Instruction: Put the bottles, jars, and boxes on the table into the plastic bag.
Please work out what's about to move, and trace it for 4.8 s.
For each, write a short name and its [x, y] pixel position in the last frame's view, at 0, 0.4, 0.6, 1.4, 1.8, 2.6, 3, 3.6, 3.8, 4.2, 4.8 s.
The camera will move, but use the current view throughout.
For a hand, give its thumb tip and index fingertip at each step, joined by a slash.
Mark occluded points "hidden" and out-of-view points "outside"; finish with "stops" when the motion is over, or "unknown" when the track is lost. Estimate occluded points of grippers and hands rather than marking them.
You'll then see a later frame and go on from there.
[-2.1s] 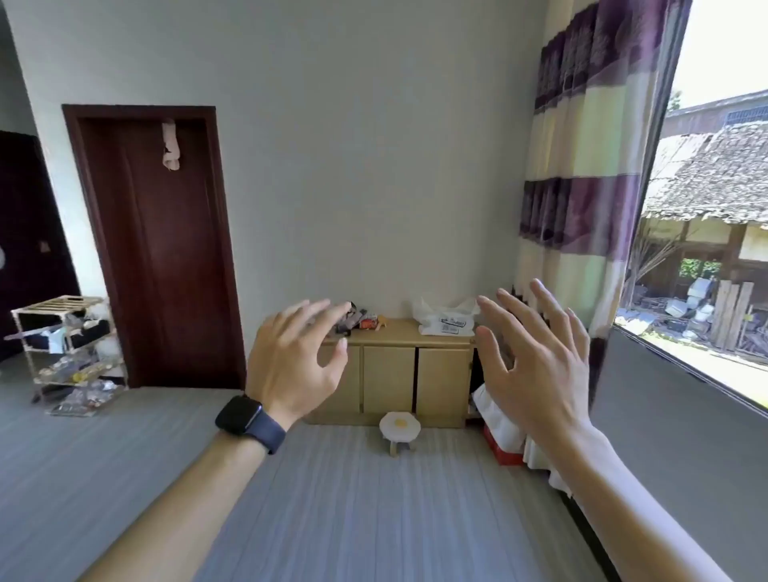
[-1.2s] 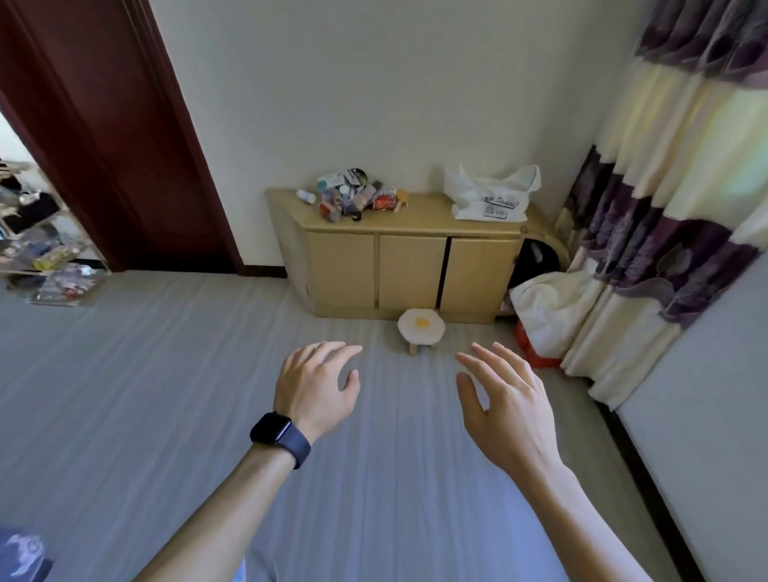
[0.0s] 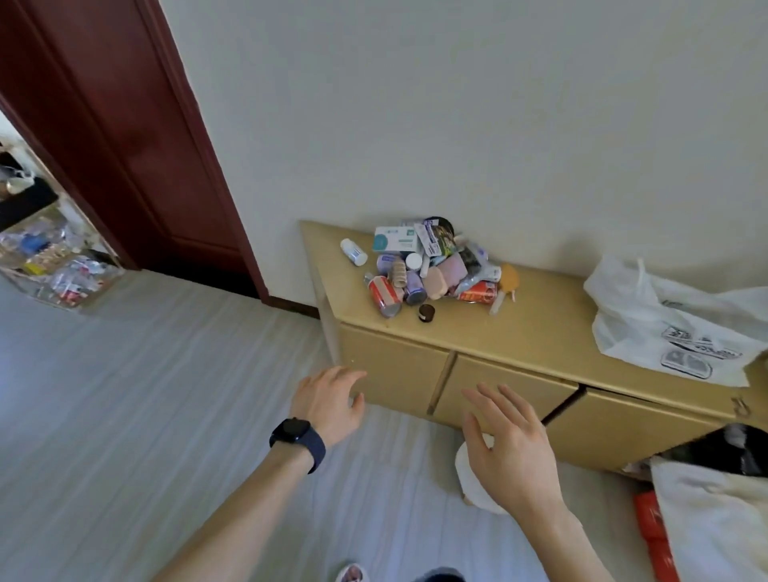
red can with white lid: [384, 295] [384, 295] [384, 295] [383, 298] [375, 307] [581, 293] [689, 255] [648, 307] stops
small dark brown jar: [426, 313] [426, 313] [426, 313] [426, 314] [445, 324] [642, 351] [743, 318] [673, 335] stops
left hand: [363, 389]/[366, 366] [375, 328]/[373, 320] [384, 312]/[370, 304] [393, 290]/[363, 290] [385, 302]/[366, 299] [598, 291]/[574, 278] [705, 263]/[691, 233] [661, 313]/[652, 292] [649, 329]/[658, 288] [679, 297]/[684, 283] [496, 338]/[482, 320]
right hand: [473, 422]/[468, 401] [448, 341]/[443, 331] [439, 323]/[436, 312] [420, 315]/[428, 311] [439, 322]/[447, 320] [632, 349]/[642, 340] [729, 312]/[748, 310] [678, 341]/[671, 326] [678, 349]/[679, 318] [703, 308]/[698, 297] [538, 313]/[531, 311]

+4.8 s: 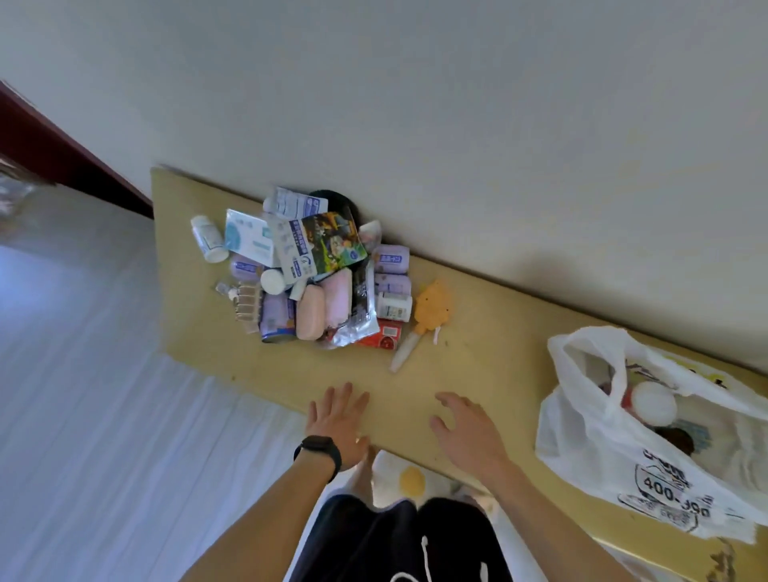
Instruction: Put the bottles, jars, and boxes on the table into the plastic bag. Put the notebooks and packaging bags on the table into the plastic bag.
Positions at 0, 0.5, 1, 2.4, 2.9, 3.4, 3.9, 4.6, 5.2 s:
orange toy with white handle: [427, 314] [430, 313] [459, 383] outside outside [669, 487] hidden hidden hidden
peach pink oval case: [311, 312] [311, 312] [312, 306] [740, 447] [719, 430] stops
white plastic bag: [654, 432] [654, 432] [654, 432] [654, 432] [621, 413] [637, 438] [640, 434] [648, 413] [648, 413]
left hand: [368, 433]/[364, 389] [339, 401]/[337, 389] [320, 328]/[299, 304] outside/[747, 435] [756, 506]/[698, 471] [679, 549]/[683, 538] [611, 412]/[631, 367] [576, 495]/[585, 462] [323, 423]/[318, 384]
right hand: [434, 415]/[435, 394] [404, 333]/[414, 349] [434, 408]/[428, 419] outside outside [734, 502]/[693, 476] outside [648, 532]/[641, 494] [369, 374]/[366, 348]

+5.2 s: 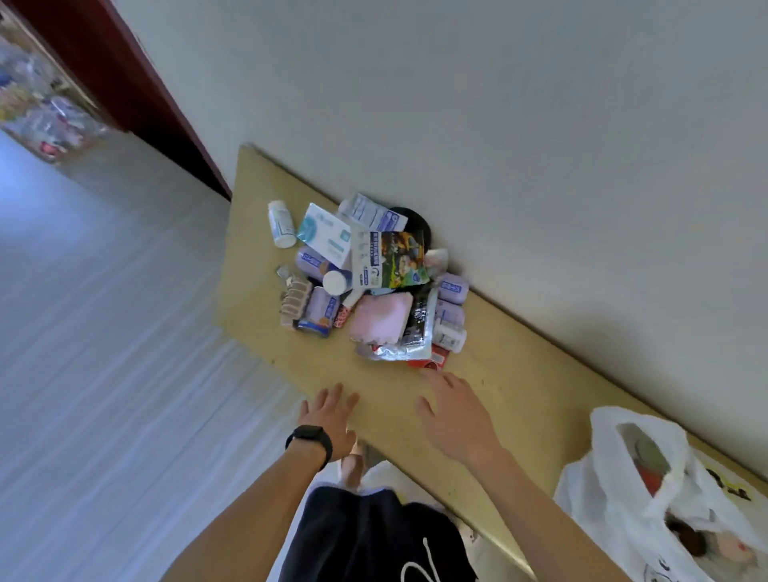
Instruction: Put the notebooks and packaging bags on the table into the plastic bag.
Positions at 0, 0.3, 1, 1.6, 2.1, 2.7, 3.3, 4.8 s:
pink spiral notebook: [380, 318] [378, 317] [383, 345] [325, 365] [385, 352] [662, 540] [700, 530] [724, 557]
silver and black foil packet: [414, 326] [414, 326] [414, 326] [395, 326] [519, 337] outside outside [722, 498]
white plastic bag: [666, 498] [666, 498] [666, 498] [666, 498] [666, 498] [666, 498] [666, 498] [671, 533]
left hand: [355, 428]/[355, 389] [346, 423]/[349, 383] [354, 346]/[359, 362] [310, 364]/[309, 348] [375, 350]/[371, 334] [714, 538]/[704, 509] [757, 540]/[754, 527] [681, 576]/[662, 539]
right hand: [421, 394]/[420, 368] [377, 323]/[406, 295] [396, 335]/[399, 356] [401, 327]/[435, 326] [547, 370]/[545, 380] outside outside outside

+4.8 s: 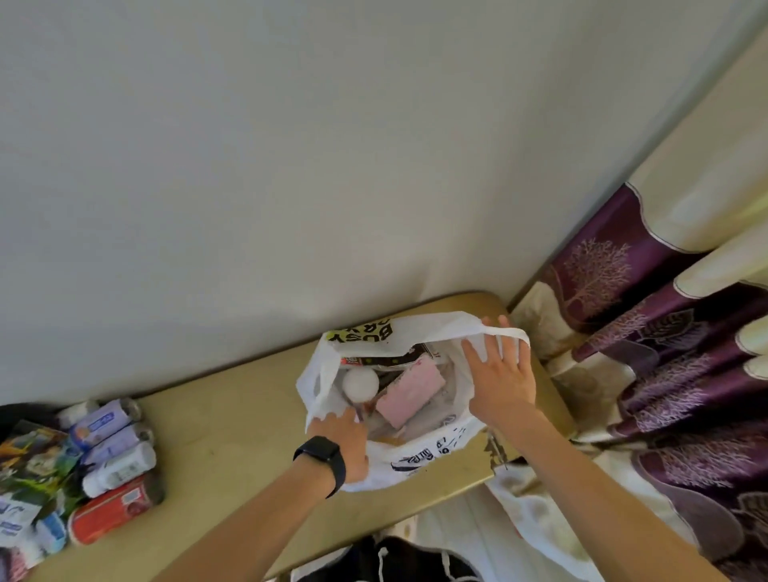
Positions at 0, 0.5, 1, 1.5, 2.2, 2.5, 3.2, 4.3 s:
red can with white lid: [115, 508] [115, 508] [115, 508] [115, 508] [99, 526] [106, 521] [115, 526] [94, 553]
white pill bottle: [120, 469] [120, 469] [120, 469] [120, 469] [120, 469] [120, 469] [120, 469] [168, 500]
white plastic bag: [408, 396] [400, 391] [405, 375] stops
left hand: [366, 450]/[354, 434] [319, 399]/[331, 342] [351, 425]/[336, 369] outside/[142, 554] outside [101, 557]/[112, 572] [97, 533]/[108, 545] [75, 546]/[84, 536]
right hand: [478, 389]/[465, 331] [475, 373]/[452, 308] [416, 389]/[420, 351] [190, 543]/[179, 523] [110, 555]/[110, 518] [119, 568]/[112, 505] [106, 551]/[125, 508] [148, 519]/[172, 487]

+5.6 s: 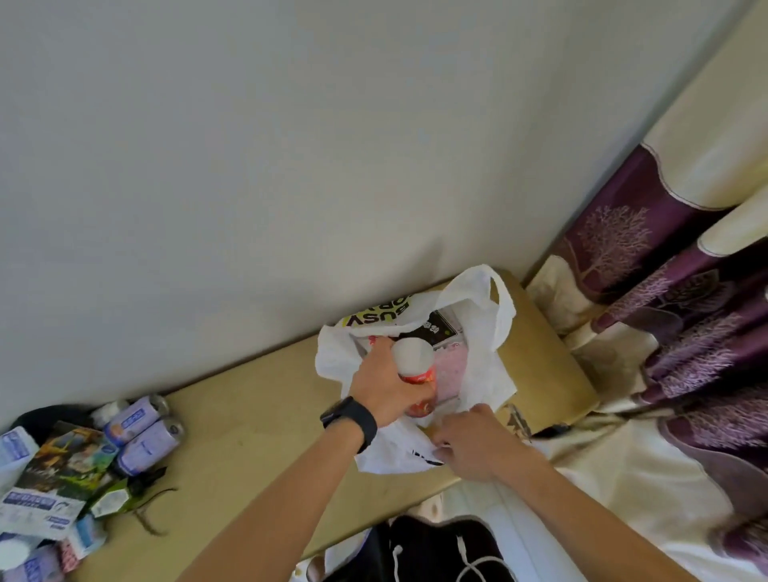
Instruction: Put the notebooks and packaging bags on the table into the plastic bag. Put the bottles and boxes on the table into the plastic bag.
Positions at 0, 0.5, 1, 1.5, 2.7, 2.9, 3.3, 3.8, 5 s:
red can with white lid: [414, 373] [365, 418] [362, 406] hidden hidden hidden hidden hidden hidden
green pump bottle: [119, 497] [119, 497] [119, 497] [119, 497] [119, 497] [119, 497] [119, 497] [100, 510] outside
small metal nippers: [149, 510] [149, 510] [149, 510] [149, 510] [149, 510] [149, 510] [149, 510] [149, 510] [200, 510]
white plastic bag: [414, 372] [403, 377] [412, 387] [422, 385] [434, 353] stops
left hand: [439, 383]/[404, 350] [381, 432]/[354, 393] [369, 372]/[363, 364] [387, 379]/[379, 330] [247, 553]/[226, 518] outside outside outside outside
right hand: [437, 445]/[450, 452] [418, 433]/[447, 447] [458, 351]/[470, 308] [501, 345]/[492, 309] [269, 532]/[254, 518] [233, 549]/[219, 531] [153, 508]/[153, 478] [128, 500]/[150, 499] [194, 541]/[211, 498]

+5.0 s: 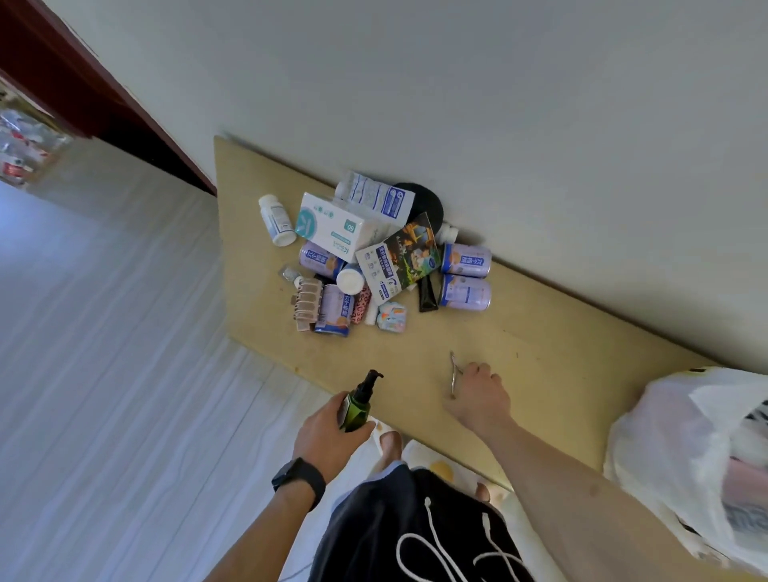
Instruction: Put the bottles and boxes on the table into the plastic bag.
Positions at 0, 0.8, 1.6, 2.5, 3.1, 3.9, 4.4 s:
green pump bottle: [356, 406] [715, 472] outside [744, 523] hidden hidden hidden
small metal nippers: [455, 373] outside hidden hidden hidden hidden hidden
white plastic bag: [696, 462] [696, 462] [689, 450] [649, 432] [658, 450] [708, 454] [708, 454]
left hand: [373, 418]/[356, 394] [734, 505]/[721, 469] outside [719, 537]/[686, 519] [761, 538]/[732, 522] [665, 477]/[660, 416] [418, 430]/[403, 385]
right hand: [450, 396]/[472, 375] outside outside outside/[760, 513] outside outside [493, 416]/[481, 383]

